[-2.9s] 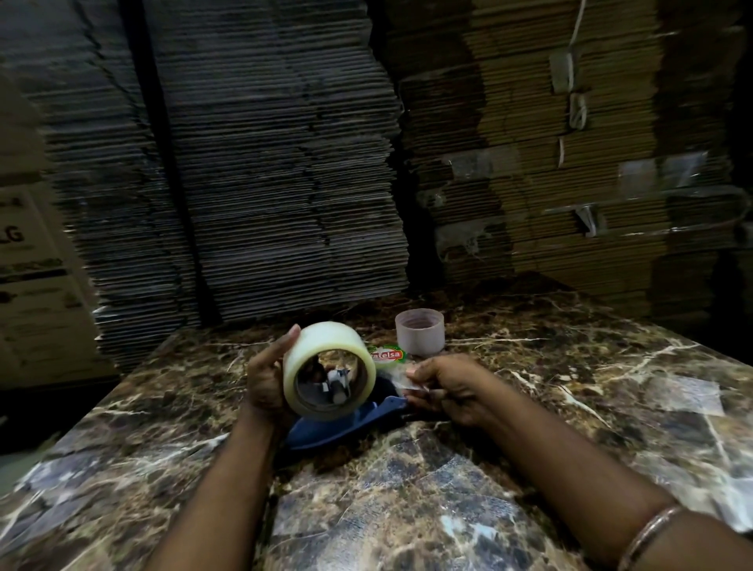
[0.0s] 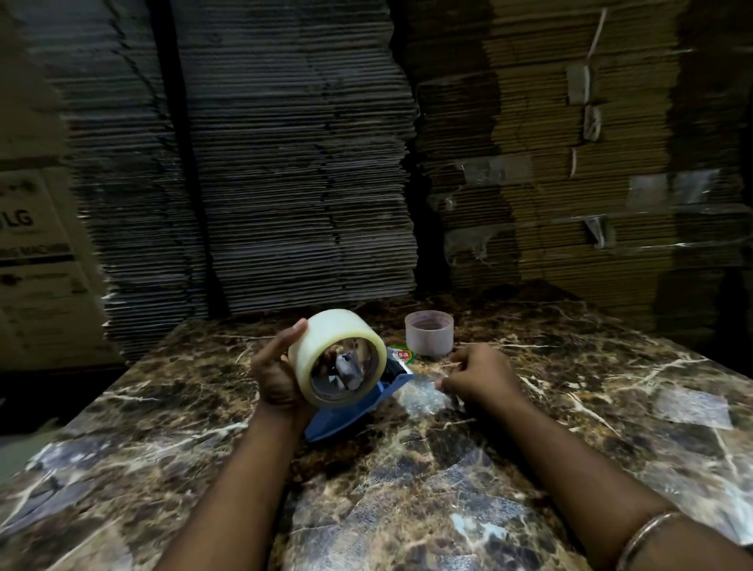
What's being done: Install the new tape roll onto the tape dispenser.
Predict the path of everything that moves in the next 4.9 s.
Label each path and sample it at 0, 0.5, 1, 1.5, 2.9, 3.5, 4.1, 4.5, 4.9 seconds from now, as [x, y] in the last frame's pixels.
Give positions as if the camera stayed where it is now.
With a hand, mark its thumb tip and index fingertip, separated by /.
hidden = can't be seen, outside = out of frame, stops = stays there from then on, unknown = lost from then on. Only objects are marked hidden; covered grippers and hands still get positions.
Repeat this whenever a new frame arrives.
clear packing tape roll: [338, 359] [345, 361] [375, 348] [390, 356] [393, 376] [393, 382] [376, 372] [370, 373] [363, 389]
blue tape dispenser: [356, 409] [364, 409] [385, 410] [396, 418] [396, 428] [393, 435] [372, 421] [390, 414] [390, 428]
left hand: [311, 323]/[327, 320] [324, 321]/[345, 326] [351, 315]/[370, 331] [383, 329]/[390, 340] [382, 407]/[387, 395] [381, 422]/[390, 410] [373, 348]/[388, 370] [374, 347]/[386, 359] [351, 354]/[370, 369]
right hand: [438, 388]/[446, 373] [431, 378]/[435, 361] [382, 361]/[381, 361] [395, 359]/[392, 350] [407, 407]/[395, 392] [408, 418]/[399, 399] [371, 433]/[388, 417] [367, 406]/[388, 403] [414, 310]/[411, 326]

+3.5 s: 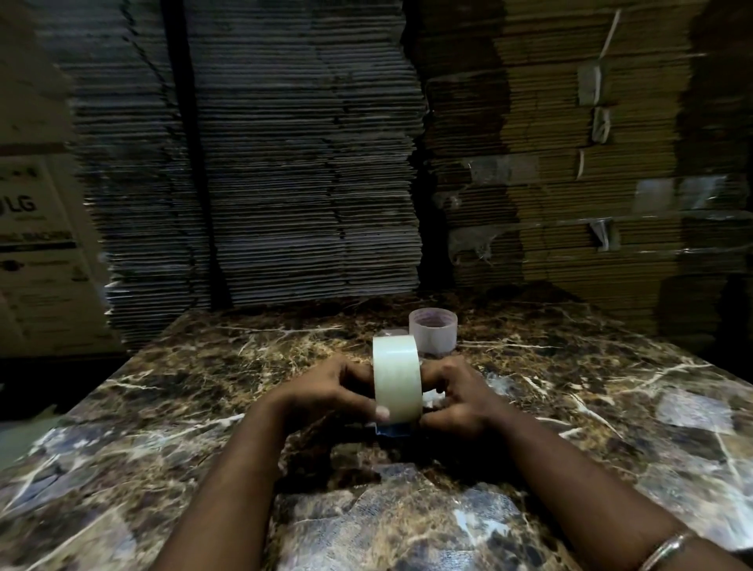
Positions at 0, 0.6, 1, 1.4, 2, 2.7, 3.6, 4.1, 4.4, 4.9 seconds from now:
clear packing tape roll: [398, 378] [380, 367] [375, 368] [367, 383] [364, 383] [364, 382] [368, 382] stops
blue tape dispenser: [397, 430] [376, 416] [395, 409] [394, 423] [393, 421] [394, 422] [397, 421] [400, 423] [405, 421] [405, 419]
left hand: [386, 416]/[395, 406] [379, 343]/[392, 366] [380, 342]/[390, 354] [356, 348]/[375, 364] [361, 352]/[379, 355] [354, 347]/[381, 365] [353, 347]/[361, 350] [353, 346]/[375, 356] [357, 339]/[379, 354] [348, 350]/[374, 358]
right hand: [412, 414]/[402, 395] [375, 427]/[392, 412] [372, 400]/[393, 398] [421, 306]/[417, 323] [401, 353]/[393, 356] [394, 363]/[400, 372] [412, 385]/[429, 389] [423, 374]/[426, 376] [428, 371]/[429, 375] [438, 367]/[434, 370]

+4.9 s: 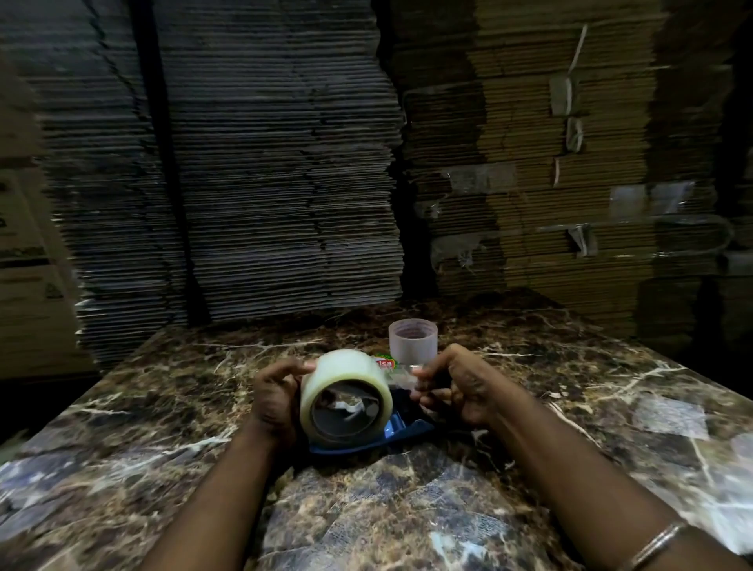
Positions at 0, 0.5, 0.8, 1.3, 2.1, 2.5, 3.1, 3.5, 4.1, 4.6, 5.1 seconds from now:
blue tape dispenser: [380, 438] [378, 435] [377, 434] [377, 435] [378, 435] [377, 436] [379, 436] [373, 436] [374, 434] [373, 434] [376, 422]
left hand: [320, 368]/[348, 374] [329, 366]/[344, 373] [315, 365]/[334, 370] [331, 356]/[350, 373] [325, 361]/[347, 376] [328, 357]/[350, 371] [333, 357]/[351, 373] [286, 348]/[318, 369] [322, 456]/[319, 399] [323, 449]/[326, 399] [321, 422]/[319, 394]
right hand: [416, 381]/[412, 384] [424, 385]/[417, 388] [425, 383]/[419, 380] [432, 386]/[425, 385] [422, 399]/[431, 403] [419, 402]/[440, 395] [430, 425]/[435, 408] [398, 442]/[402, 383] [394, 441]/[402, 393] [396, 441]/[408, 395] [395, 426]/[412, 402]

